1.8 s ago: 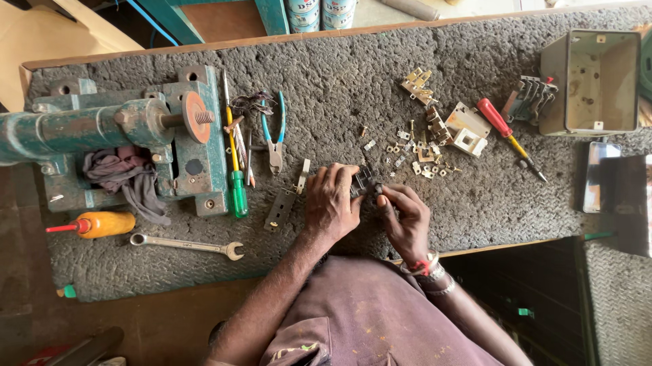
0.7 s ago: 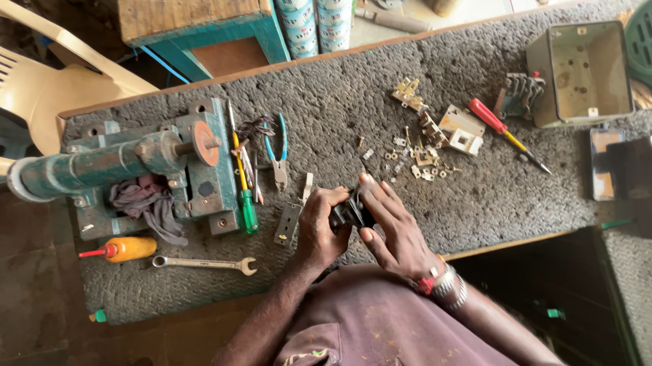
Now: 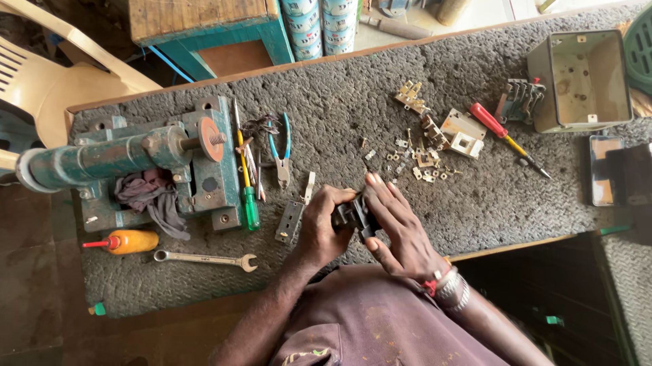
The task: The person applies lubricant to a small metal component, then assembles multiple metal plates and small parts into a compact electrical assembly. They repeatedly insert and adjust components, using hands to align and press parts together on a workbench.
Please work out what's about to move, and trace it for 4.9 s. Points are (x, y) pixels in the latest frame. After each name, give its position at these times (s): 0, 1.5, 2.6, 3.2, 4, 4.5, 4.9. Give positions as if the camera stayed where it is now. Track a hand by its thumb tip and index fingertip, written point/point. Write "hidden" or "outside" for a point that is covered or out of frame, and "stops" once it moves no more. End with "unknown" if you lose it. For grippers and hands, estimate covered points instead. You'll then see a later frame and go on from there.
black plastic contactor housing: (351, 215) (356, 197) (323, 199) (339, 204) (338, 209) (343, 197) (348, 202)
small dark piece of emery cloth: hidden hidden (395, 195) (383, 197) (364, 178) (367, 185) (371, 178)
left hand: (350, 208)/(346, 192) (344, 204)/(347, 182) (322, 209)/(309, 174) (335, 208)/(332, 176) (347, 200)/(338, 180) (350, 198)/(342, 167) (350, 216)/(350, 165)
right hand: (367, 248)/(367, 193) (359, 226)/(366, 176) (411, 202)/(396, 189) (377, 202)/(380, 197) (364, 241)/(361, 193) (363, 220)/(370, 194) (376, 206)/(375, 190)

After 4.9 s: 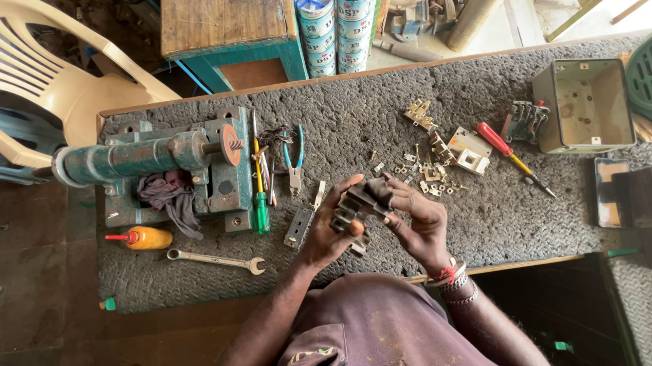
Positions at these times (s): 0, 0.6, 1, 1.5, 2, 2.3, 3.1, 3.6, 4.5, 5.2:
black plastic contactor housing: (356, 211) (359, 214) (346, 206) (348, 205) (357, 218) (353, 236) (350, 210) (351, 211) (344, 204) (349, 200)
small dark piece of emery cloth: (379, 190) (379, 189) (354, 183) (360, 186) (367, 196) (378, 213) (357, 213) (360, 204) (357, 196) (358, 203)
left hand: (357, 224)/(358, 177) (349, 206)/(342, 173) (342, 199)/(337, 183) (352, 208)/(337, 185) (352, 210)/(350, 192) (353, 211)/(365, 203) (344, 207)/(342, 192) (346, 207)/(333, 186) (349, 206)/(327, 185) (371, 213)/(337, 188)
right hand: (382, 217)/(383, 202) (379, 216)/(378, 193) (358, 244)/(358, 199) (360, 240)/(364, 199) (372, 248)/(372, 201) (380, 234)/(377, 217) (361, 274)/(365, 214) (349, 267)/(370, 197) (340, 255)/(366, 196) (360, 216)/(362, 186)

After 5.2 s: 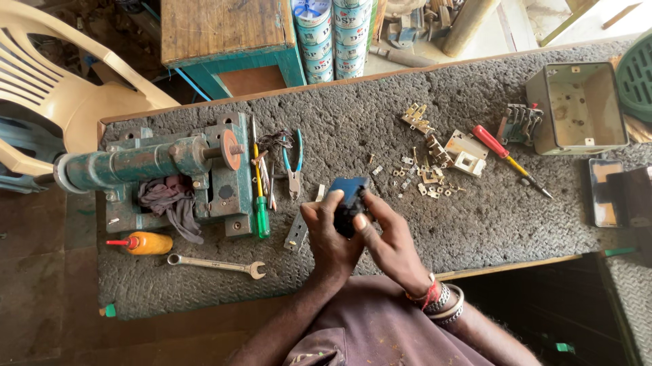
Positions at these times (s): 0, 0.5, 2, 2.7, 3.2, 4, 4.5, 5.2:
black plastic contactor housing: (348, 203) (357, 219) (358, 221) (372, 228) (358, 226) (363, 215) (344, 224) (352, 230)
small dark piece of emery cloth: (358, 206) (368, 213) hidden (400, 223) (390, 213) (392, 204) (378, 215) (376, 228)
left hand: (370, 216)/(336, 192) (359, 224)/(346, 191) (376, 242)/(366, 197) (383, 270)/(359, 191) (358, 265)/(353, 193) (361, 250)/(341, 186) (361, 254)/(339, 199) (364, 255)/(346, 211)
right hand: (360, 220)/(361, 190) (371, 221)/(371, 211) (380, 236)/(372, 207) (403, 218)/(403, 224) (399, 213)/(396, 207) (394, 214)/(393, 209) (380, 217)/(380, 214) (390, 249)/(375, 215)

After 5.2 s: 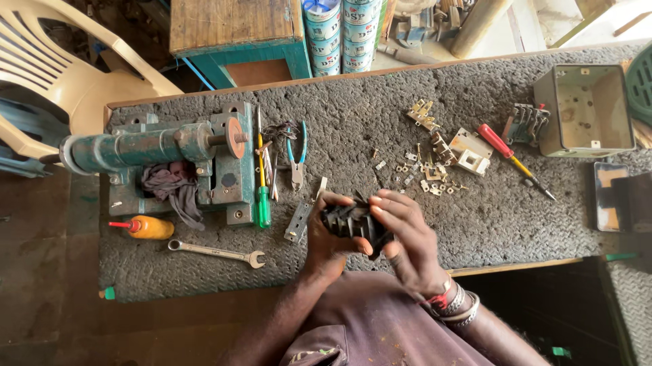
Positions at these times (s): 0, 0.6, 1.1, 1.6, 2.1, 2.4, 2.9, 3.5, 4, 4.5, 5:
black plastic contactor housing: (352, 224) (308, 243) (284, 252) (268, 243) (266, 230) (287, 228) (295, 216) (299, 207) (312, 214) (304, 206) (309, 215)
small dark piece of emery cloth: (377, 222) (355, 197) (307, 179) (260, 175) (290, 147) (324, 178) (316, 218) (320, 211) (329, 208) (338, 206) (341, 191)
left hand: (363, 249)/(347, 205) (293, 260)/(295, 222) (278, 265)/(269, 237) (260, 258)/(253, 234) (257, 246)/(251, 219) (285, 242)/(272, 215) (296, 237)/(284, 200) (301, 231)/(295, 194) (330, 233)/(314, 195) (306, 235)/(296, 192) (312, 244)/(298, 194)
right hand: (390, 243)/(376, 208) (383, 190)/(364, 190) (310, 185)/(311, 181) (262, 183)/(250, 174) (301, 138)/(292, 142) (348, 168)/(330, 171) (326, 261)/(314, 212) (330, 271)/(319, 215) (330, 261)/(329, 193) (336, 264)/(335, 207) (333, 263)/(338, 203)

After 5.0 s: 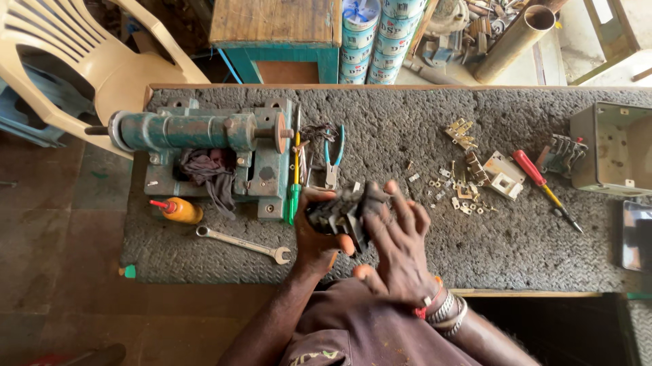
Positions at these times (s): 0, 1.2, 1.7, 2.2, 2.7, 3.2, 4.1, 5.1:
black plastic contactor housing: (338, 218) (355, 221) (363, 228) (358, 235) (368, 228) (363, 211) (366, 218) (365, 201)
small dark piece of emery cloth: (374, 198) (374, 229) (384, 239) (382, 257) (392, 218) (383, 201) (402, 211) (365, 217)
left hand: (341, 247)/(328, 196) (388, 245)/(355, 201) (389, 256)/(363, 211) (378, 269)/(358, 212) (345, 206)/(354, 214) (340, 197)/(351, 210) (337, 200)/(345, 218) (338, 199)/(344, 206)
right hand: (360, 269)/(368, 209) (381, 243)/(380, 224) (385, 264)/(381, 250) (391, 260)/(392, 260) (394, 228)/(393, 219) (368, 244)/(383, 197) (407, 216)/(405, 207) (362, 267)/(371, 213)

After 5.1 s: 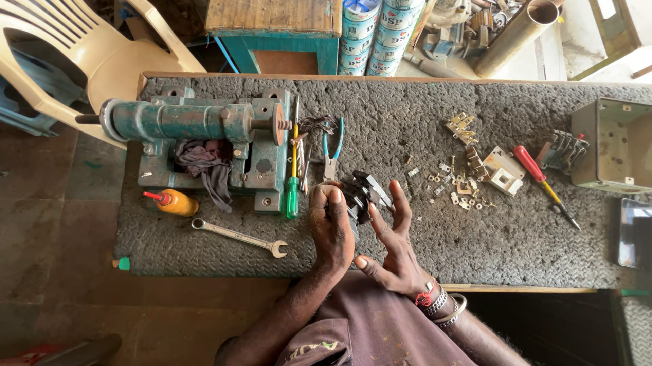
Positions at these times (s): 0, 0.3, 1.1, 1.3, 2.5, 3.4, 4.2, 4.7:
small dark piece of emery cloth: (363, 211) (366, 214) (373, 203) (371, 189) (363, 201) (382, 203) stops
left hand: (336, 193)/(342, 200) (347, 200)/(348, 204) (337, 191)/(345, 202) (340, 185)/(347, 198) (344, 185)/(349, 194) (364, 201)/(355, 189) (367, 216)/(350, 179) (383, 247)/(353, 166)
right hand: (359, 261)/(369, 207) (365, 259)/(370, 201) (363, 252)/(368, 198) (364, 240)/(367, 189) (363, 226)/(363, 200) (379, 229)/(385, 194) (384, 227)/(380, 199) (387, 262)/(379, 218)

